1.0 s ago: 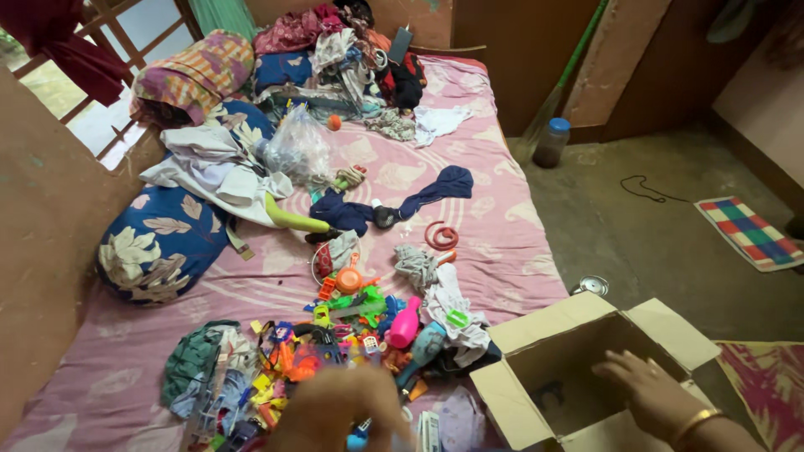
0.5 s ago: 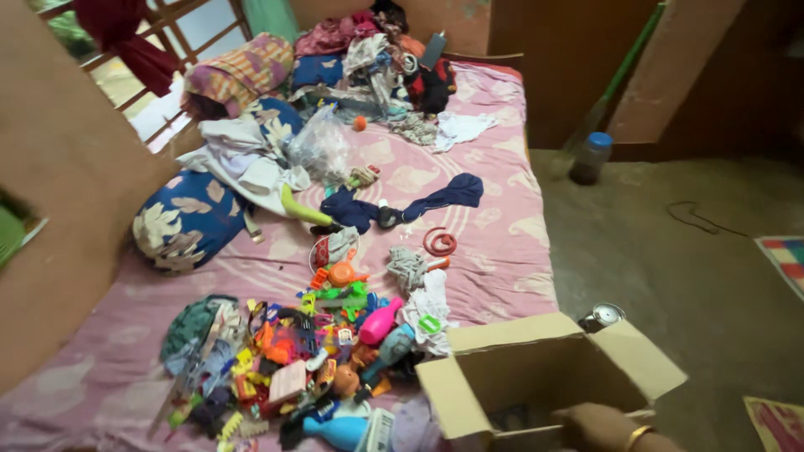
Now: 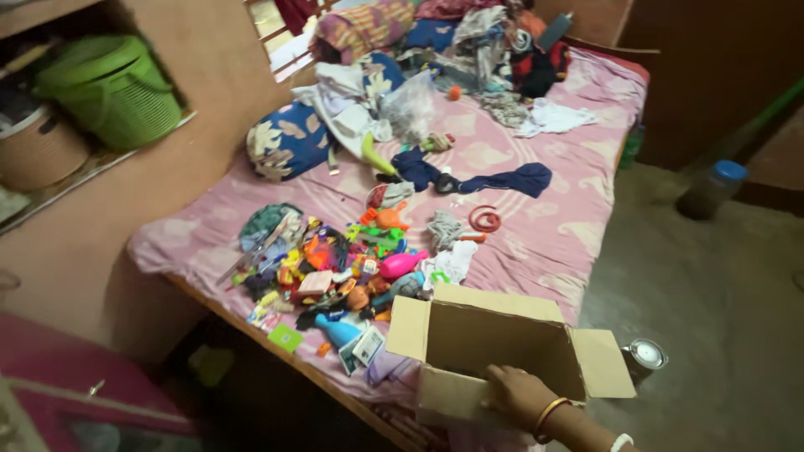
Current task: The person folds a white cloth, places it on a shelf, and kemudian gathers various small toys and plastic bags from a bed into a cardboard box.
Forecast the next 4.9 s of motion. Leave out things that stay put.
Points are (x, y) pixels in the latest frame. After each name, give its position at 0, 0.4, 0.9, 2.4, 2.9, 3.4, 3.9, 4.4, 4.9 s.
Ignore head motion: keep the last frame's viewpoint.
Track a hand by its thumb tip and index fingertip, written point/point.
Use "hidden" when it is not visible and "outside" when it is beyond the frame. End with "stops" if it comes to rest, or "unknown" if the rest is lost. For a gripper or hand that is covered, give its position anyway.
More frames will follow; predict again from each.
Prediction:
red spiral ring: (485, 220) (485, 220) (485, 220) (485, 220) (485, 220) (491, 237) (489, 247) (494, 245) (517, 212)
left hand: (416, 424)/(434, 366) (370, 383)/(341, 332) (423, 383)/(389, 327) (511, 296)/(463, 265) (537, 261)/(486, 250) (551, 284)/(504, 282) (547, 292)/(502, 296) (544, 280)/(501, 286) (542, 284)/(491, 279)
right hand: (485, 405)/(485, 376) (547, 363)/(553, 333) (669, 381)/(686, 352) (612, 245)/(605, 228) (525, 220)/(520, 210) (498, 240)/(483, 224) (496, 256)/(492, 242) (497, 251)/(503, 250) (515, 219)/(515, 225)

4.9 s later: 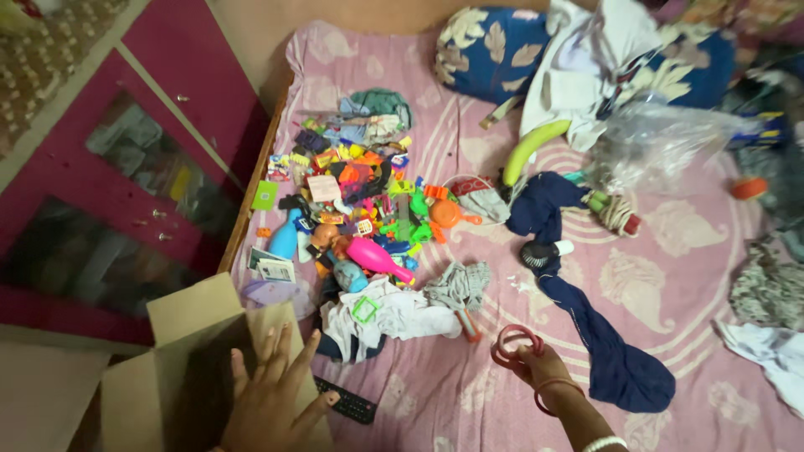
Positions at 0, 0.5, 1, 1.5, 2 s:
red spiral ring: (516, 348) (488, 370) (386, 419) outside (10, 378)
left hand: (335, 397)/(313, 327) (294, 386)/(288, 322) (254, 398)/(267, 337) outside outside
right hand: (519, 350)/(513, 353) (511, 370)/(508, 365) (407, 405)/(414, 395) outside/(212, 420) outside/(27, 352)

